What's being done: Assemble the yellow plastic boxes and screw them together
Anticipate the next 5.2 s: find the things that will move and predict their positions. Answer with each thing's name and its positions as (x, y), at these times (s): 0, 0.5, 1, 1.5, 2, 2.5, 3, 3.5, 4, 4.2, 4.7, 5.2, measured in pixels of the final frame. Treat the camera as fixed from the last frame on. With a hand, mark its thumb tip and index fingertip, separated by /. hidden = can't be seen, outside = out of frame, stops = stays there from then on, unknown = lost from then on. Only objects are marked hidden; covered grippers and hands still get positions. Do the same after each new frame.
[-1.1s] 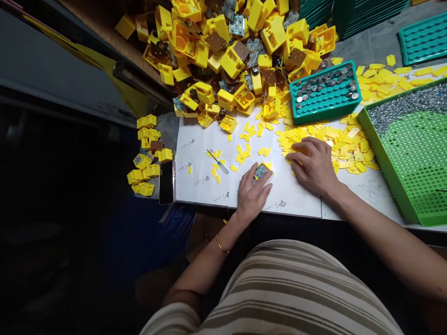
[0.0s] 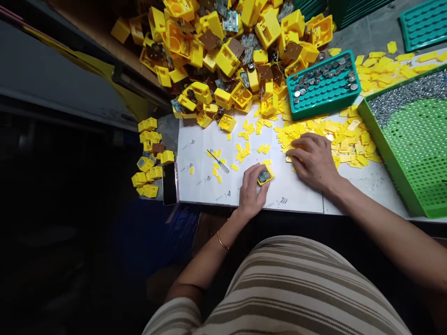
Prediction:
yellow plastic box: (265, 176) (244, 165) (260, 177) (272, 182) (275, 180) (271, 183) (260, 184) (260, 184) (268, 185) (268, 185) (269, 182) (270, 181)
button cell battery: hidden hidden hidden hidden hidden hidden (272, 170) (274, 172) (282, 173) (283, 174) (271, 182) hidden
left hand: (267, 182)/(264, 165) (243, 166)/(239, 153) (252, 176)/(258, 170) (268, 187)/(272, 169) (275, 191)/(273, 168) (264, 189)/(266, 169) (252, 185)/(256, 171) (254, 185)/(257, 171) (262, 185)/(265, 174) (261, 184)/(266, 173) (266, 185)/(267, 171) (269, 190)/(268, 172)
right hand: (292, 156)/(286, 155) (282, 174)/(275, 170) (283, 182)/(277, 180) (274, 186)/(274, 188) (275, 187)/(277, 190) (282, 180)/(277, 178) (275, 172)/(273, 171) (272, 176)/(272, 171) (282, 175)/(281, 173) (283, 175)/(281, 173) (273, 185)/(273, 186) (271, 188)/(271, 191)

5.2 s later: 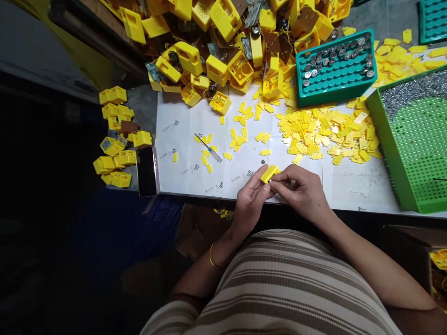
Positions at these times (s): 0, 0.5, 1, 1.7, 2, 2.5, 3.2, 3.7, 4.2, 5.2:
yellow plastic box: (270, 174) (271, 175) (271, 176) (265, 177) (248, 180) (266, 176) (277, 171) (273, 173) (276, 179) (283, 180)
button cell battery: (263, 162) (263, 162) (263, 162) (263, 162) (262, 159) (283, 172) hidden hidden hidden hidden
left hand: (270, 184)/(268, 164) (269, 185)/(269, 167) (268, 185)/(268, 168) (253, 178)/(258, 166) (237, 179)/(242, 169) (256, 176)/(261, 165) (272, 177)/(275, 164) (271, 180)/(270, 167) (270, 189)/(271, 170) (272, 175)/(281, 167)
right hand: (272, 182)/(272, 185) (274, 183)/(275, 187) (273, 186)/(272, 189) (282, 170)/(273, 164) (263, 164)/(261, 162) (284, 176)/(282, 168) (279, 181)/(278, 182) (274, 183)/(275, 185) (274, 186)/(281, 173) (290, 191)/(283, 173)

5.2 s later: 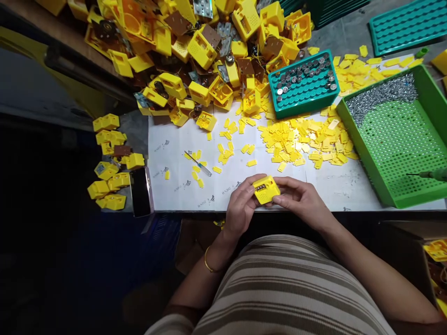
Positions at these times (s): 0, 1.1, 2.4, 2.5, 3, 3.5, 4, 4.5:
yellow plastic box: (266, 190) (265, 186) (271, 186) (271, 185) (273, 182) (270, 177) (264, 178) (254, 180)
left hand: (255, 186)/(265, 177) (254, 179)/(265, 175) (269, 187)/(269, 168) (270, 186)/(268, 167) (275, 183)/(271, 165) (270, 179)/(262, 169) (264, 178)/(262, 167) (261, 190)/(259, 175)
right hand: (272, 200)/(267, 183) (268, 194)/(266, 181) (281, 190)/(276, 186) (281, 188)/(276, 186) (282, 184)/(277, 182) (278, 182)/(277, 168) (272, 179)/(271, 173) (284, 180)/(278, 179)

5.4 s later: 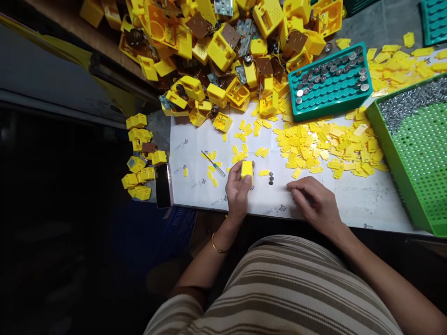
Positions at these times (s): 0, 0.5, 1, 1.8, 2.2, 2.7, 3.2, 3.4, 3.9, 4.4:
yellow plastic box: (247, 170) (173, 140) (128, 160) (137, 166) stops
yellow plastic box: (222, 122) (222, 122) (222, 122) (222, 122) (221, 121) (212, 127) (197, 138) (196, 144) (200, 145) (251, 158)
small round speaker: hidden hidden hidden hidden hidden hidden hidden hidden (220, 124) (268, 146)
left hand: (249, 175)/(245, 164) (159, 126)/(168, 132) (113, 151)/(111, 149) (111, 157)/(106, 152) (222, 127)/(210, 112) (206, 115)/(212, 118) (179, 128)/(208, 124) (176, 132)/(205, 128) (181, 135)/(206, 140) (236, 162)/(244, 150)
right hand: (295, 192)/(288, 191) (291, 200)/(287, 195) (291, 203)/(288, 196) (293, 200)/(292, 190) (292, 198)/(288, 192) (291, 198)/(286, 194) (244, 144)/(235, 130) (220, 134)/(204, 124) (214, 117)/(216, 128) (258, 155)/(261, 144)

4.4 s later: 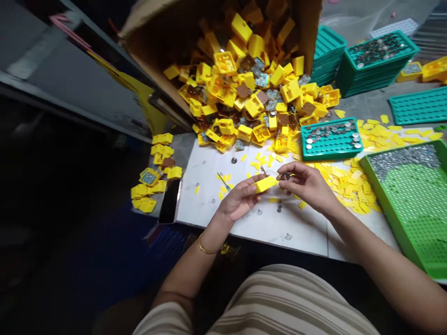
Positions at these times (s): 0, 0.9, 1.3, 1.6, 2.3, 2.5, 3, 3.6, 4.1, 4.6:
yellow plastic box: (266, 184) (317, 229) (318, 231) (324, 225) (326, 223) (324, 224) (325, 223) (324, 231) (319, 232) (314, 220)
small green circuit board: (270, 172) (330, 211) (330, 214) (333, 203) (332, 201) (334, 207) (333, 206) (340, 214) (342, 217) (339, 226)
small round speaker: (285, 177) (345, 244) (344, 242) (349, 230) (330, 227) (329, 230) (326, 229) (328, 238) (323, 231) (319, 225)
left hand: (257, 186)/(262, 177) (313, 240)/(320, 216) (328, 250)/(321, 223) (344, 250)/(328, 220) (330, 238)/(328, 211) (331, 241)/(329, 216) (330, 236)/(325, 214) (337, 246)/(327, 225) (332, 232)/(330, 229) (322, 221)/(321, 211)
right hand: (277, 183)/(278, 174) (345, 248)/(343, 241) (349, 249)/(343, 240) (349, 236)/(348, 230) (332, 232)/(330, 225) (332, 234)/(330, 232) (335, 236)/(328, 232) (349, 207)/(331, 203) (339, 215)/(337, 204) (331, 230)/(329, 222)

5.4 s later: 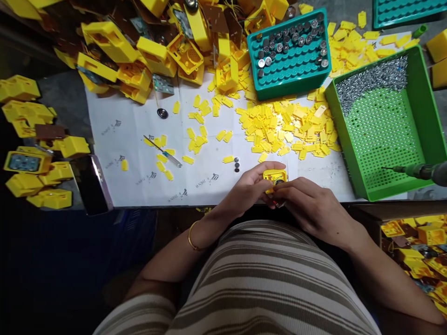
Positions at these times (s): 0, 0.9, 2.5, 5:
yellow plastic box: (275, 180) (280, 184) (309, 183) (334, 181)
small green circuit board: (278, 195) (280, 191) (311, 183) (336, 181)
electric screwdriver: (429, 172) (429, 172) outside hidden
left hand: (277, 184)/(285, 169) (276, 179)/(290, 170) (320, 186)/(317, 177) (345, 186)/(344, 183)
right hand: (285, 204)/(273, 200) (292, 193)/(283, 187) outside unknown

